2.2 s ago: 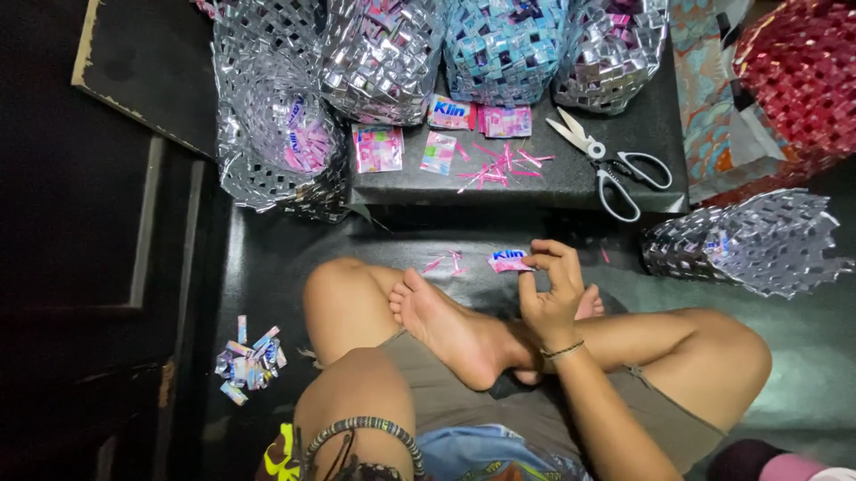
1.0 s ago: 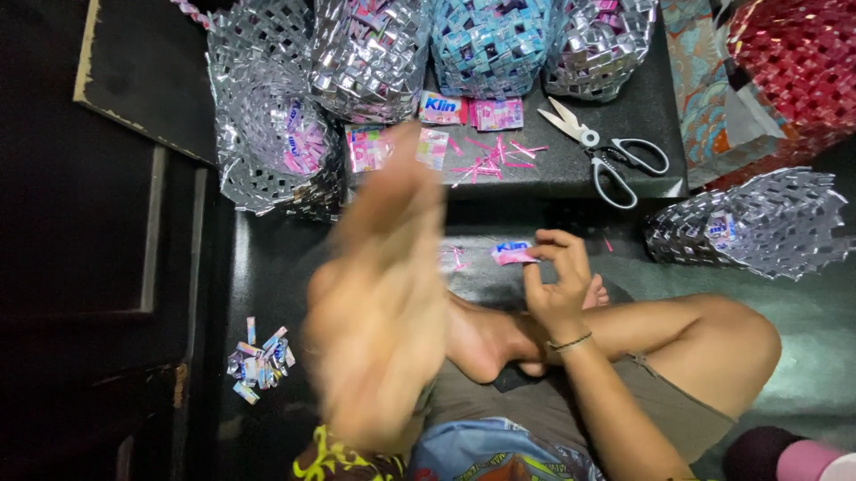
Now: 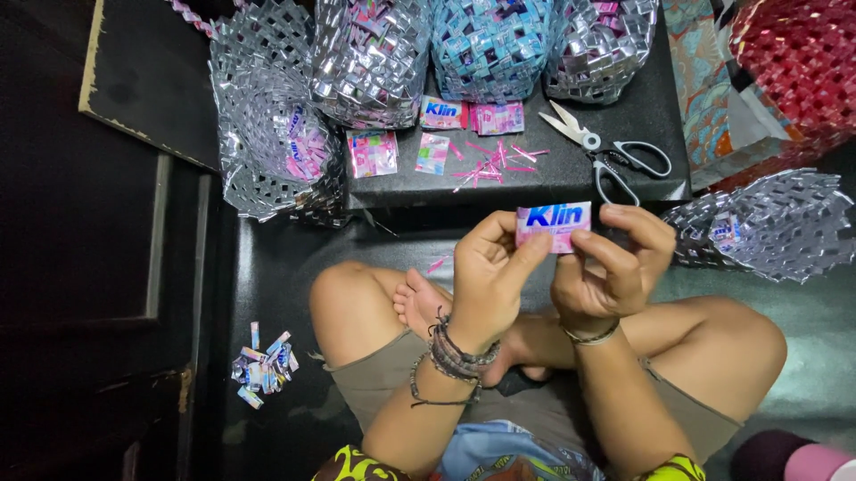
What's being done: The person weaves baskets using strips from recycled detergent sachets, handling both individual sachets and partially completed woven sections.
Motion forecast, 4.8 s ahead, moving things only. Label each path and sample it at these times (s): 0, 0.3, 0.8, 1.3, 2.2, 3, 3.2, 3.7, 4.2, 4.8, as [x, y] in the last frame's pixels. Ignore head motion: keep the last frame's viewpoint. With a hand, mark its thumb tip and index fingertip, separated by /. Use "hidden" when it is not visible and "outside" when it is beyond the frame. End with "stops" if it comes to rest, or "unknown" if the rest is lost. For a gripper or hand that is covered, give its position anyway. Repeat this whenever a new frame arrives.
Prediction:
pink Klin sachet piece: [554, 226] [536, 220] [512, 205] [496, 169] [508, 122] stops
left hand: [553, 239]/[544, 233] [529, 224]/[519, 232] [492, 204]/[499, 214] [462, 176]/[463, 169] [422, 204]/[421, 194] [411, 196]/[409, 188] [405, 207]/[405, 202] [389, 211]/[390, 213] [367, 230]/[372, 226] [399, 233]/[399, 233]
right hand: [575, 229]/[576, 236] [565, 223]/[559, 177] [523, 202]/[516, 215] [514, 168]/[510, 164] [514, 122]/[523, 113] [441, 170]/[445, 162] [415, 253]/[418, 243] [453, 273]/[445, 270] [404, 264]/[381, 253] [419, 261]/[416, 257]

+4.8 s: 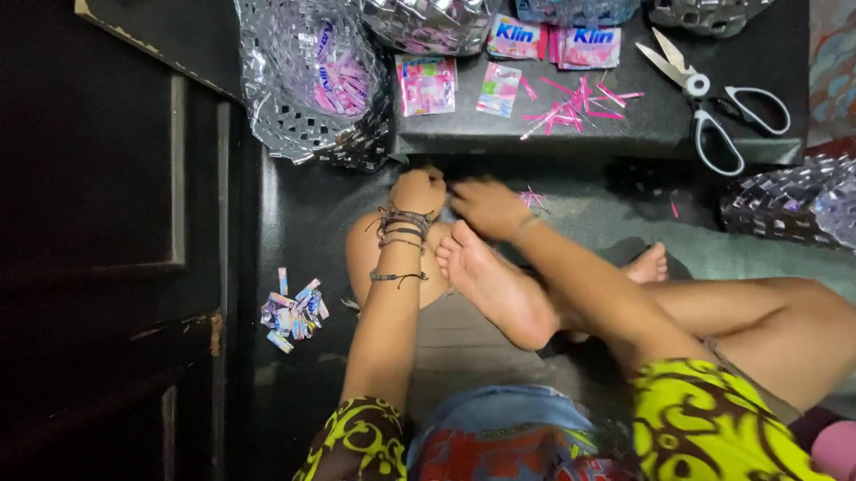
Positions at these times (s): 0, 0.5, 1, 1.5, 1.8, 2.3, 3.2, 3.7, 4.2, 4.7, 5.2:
bunch of pink sachet trimmings: [532, 200] [532, 200] [532, 200] [532, 200] [532, 200] [532, 200] [544, 209] [549, 230] stops
left hand: [440, 180]/[438, 179] [489, 185]/[474, 183] [557, 208]/[550, 194] [536, 193]/[534, 182] [525, 187]/[524, 174] [544, 194]/[515, 179] [539, 205]/[520, 200] [476, 172]/[476, 164] [494, 181]/[491, 173] [491, 184]/[484, 177] [488, 178]/[482, 173]
right hand: [458, 212]/[455, 207] [540, 224]/[540, 207] [573, 211]/[581, 195] [567, 214]/[584, 195] [630, 190]/[649, 185] [659, 199]/[686, 198] [539, 233]/[548, 205] [490, 224]/[481, 207] [590, 205]/[597, 193] [573, 196]/[583, 186] [547, 192]/[548, 195]

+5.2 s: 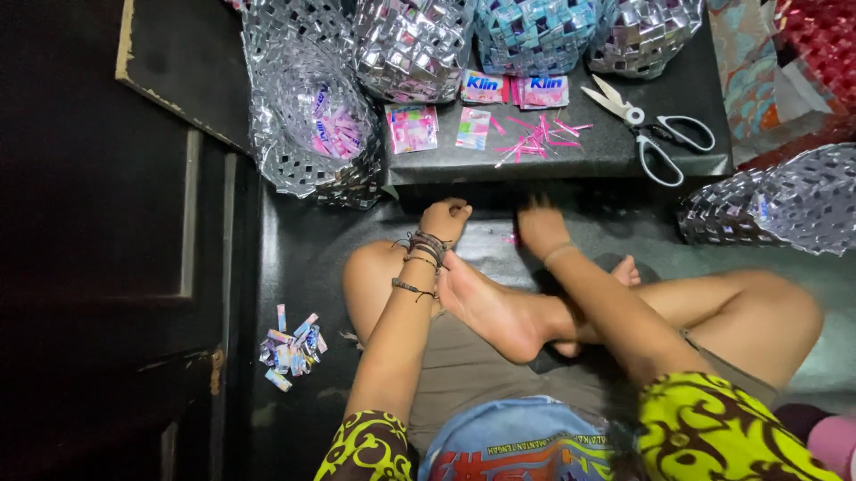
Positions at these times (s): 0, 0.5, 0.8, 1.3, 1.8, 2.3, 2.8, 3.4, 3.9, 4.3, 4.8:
gray and orange patterned bag: [756, 83] [756, 83] [756, 83] [756, 83] [756, 83] [756, 83] [756, 83] [755, 35] [746, 38] [749, 26] [753, 23]
bunch of pink sachet trimmings: [512, 239] [524, 236] [529, 238] [549, 233] [534, 229] [533, 219] [662, 212] hidden hidden hidden hidden
left hand: [469, 206]/[464, 204] [473, 208]/[466, 205] [492, 232]/[488, 223] [536, 242]/[530, 243] [519, 221]/[521, 219] [526, 223]/[527, 221] [696, 153]/[699, 150] [737, 89]/[735, 91] [711, 94]/[708, 94] [720, 89]/[717, 88] [722, 89]/[719, 88]
right hand: [523, 218]/[525, 221] [536, 231]/[539, 227] [553, 233]/[556, 225] [552, 242]/[557, 234] [527, 249]/[553, 231] [532, 240]/[536, 242] [664, 202]/[664, 196] [771, 69]/[769, 66] [737, 104]/[752, 107] [733, 105]/[735, 104] [744, 92]/[741, 97]

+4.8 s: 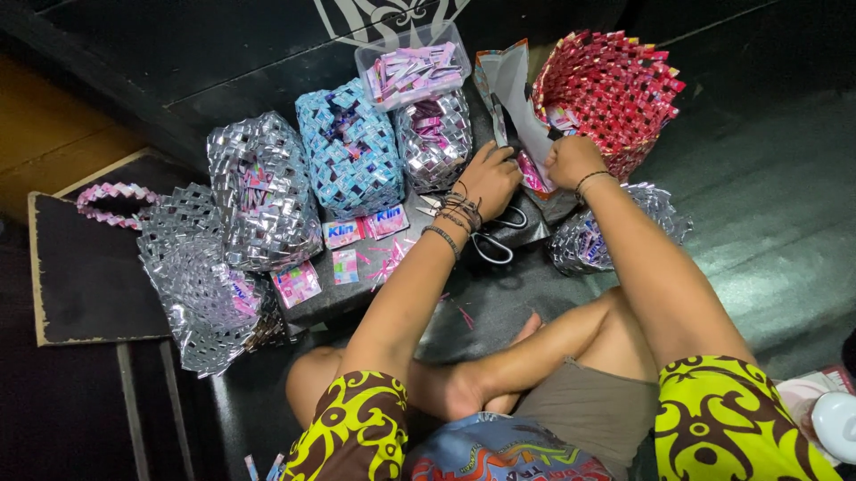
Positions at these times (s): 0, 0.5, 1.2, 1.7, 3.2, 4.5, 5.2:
gray and orange patterned bag: [523, 123] [519, 124] [529, 175] [529, 175] [529, 175] [529, 175] [517, 134]
small bunch of pink sachet trimmings: [467, 317] [467, 317] [467, 317] [467, 317] [439, 321] [521, 263] hidden
left hand: [519, 179]/[518, 177] [517, 185]/[519, 176] [456, 234]/[461, 226] [405, 303]/[406, 302] [430, 302]/[434, 291] [432, 271]/[443, 265] [517, 171]/[514, 171]
right hand: [548, 164]/[550, 166] [557, 159]/[547, 156] [493, 272]/[496, 277] [440, 314]/[437, 301] [445, 327]/[452, 315] [525, 258]/[522, 259] [548, 158]/[552, 157]

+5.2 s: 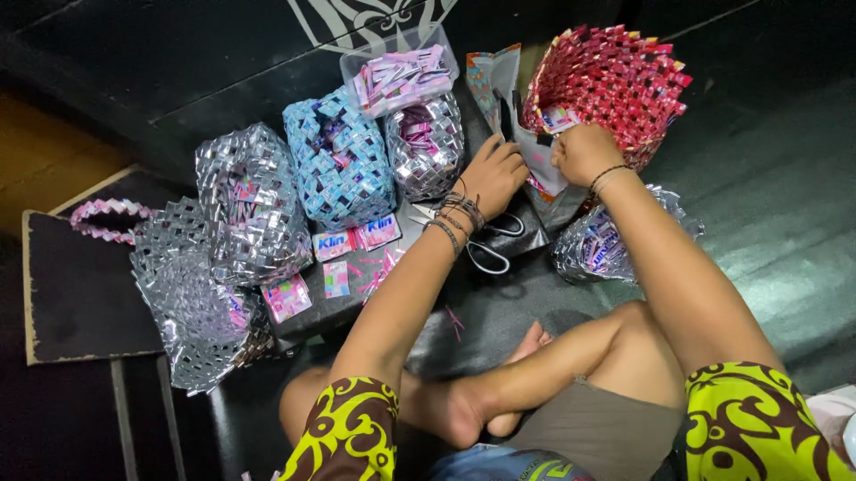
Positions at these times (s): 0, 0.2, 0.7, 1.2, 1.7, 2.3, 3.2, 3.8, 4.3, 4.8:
gray and orange patterned bag: [524, 131] [521, 131] [521, 172] stops
pinch of pink sachet trimmings: [455, 322] [455, 322] [455, 322] [455, 322] [455, 322] [455, 322] [445, 318] [443, 320] [442, 321] [565, 177]
left hand: [524, 170]/[522, 171] [526, 171]/[524, 173] [426, 227]/[443, 208] [374, 314]/[386, 317] [385, 310]/[395, 309] [396, 305]/[404, 309] [402, 304]/[403, 301] [401, 307]/[402, 304] [397, 309]/[399, 303] [440, 265]/[435, 246]
right hand: [559, 156]/[564, 155] [560, 157]/[568, 157] [533, 231]/[519, 220] [466, 319]/[469, 302] [468, 327]/[471, 310] [462, 305]/[459, 301] [439, 332]/[453, 315] [439, 322]/[446, 320] [444, 317]/[450, 318] [570, 182]/[569, 191]

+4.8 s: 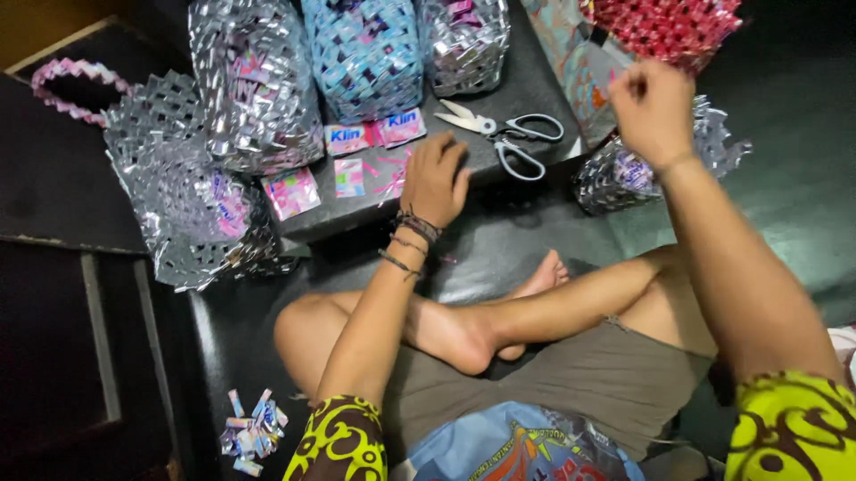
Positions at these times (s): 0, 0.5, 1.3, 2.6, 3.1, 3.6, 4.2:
gray and orange patterned bag: [578, 64] [571, 56] [565, 50] [574, 67] stops
thin pink sachet sliver: [448, 259] [448, 259] [448, 259] hidden [438, 233] [484, 207] [564, 162]
left hand: [467, 169]/[463, 146] [465, 165]/[459, 149] [467, 167]/[458, 151] [371, 237]/[372, 234] [387, 230]/[388, 228] [395, 235]/[395, 233] [553, 141]/[559, 132]
right hand: [618, 85]/[615, 96] [605, 71]/[598, 76] [597, 79]/[601, 79] [440, 238]/[448, 239] [439, 235]/[449, 234] [434, 240]/[452, 236] [565, 172]/[570, 161]

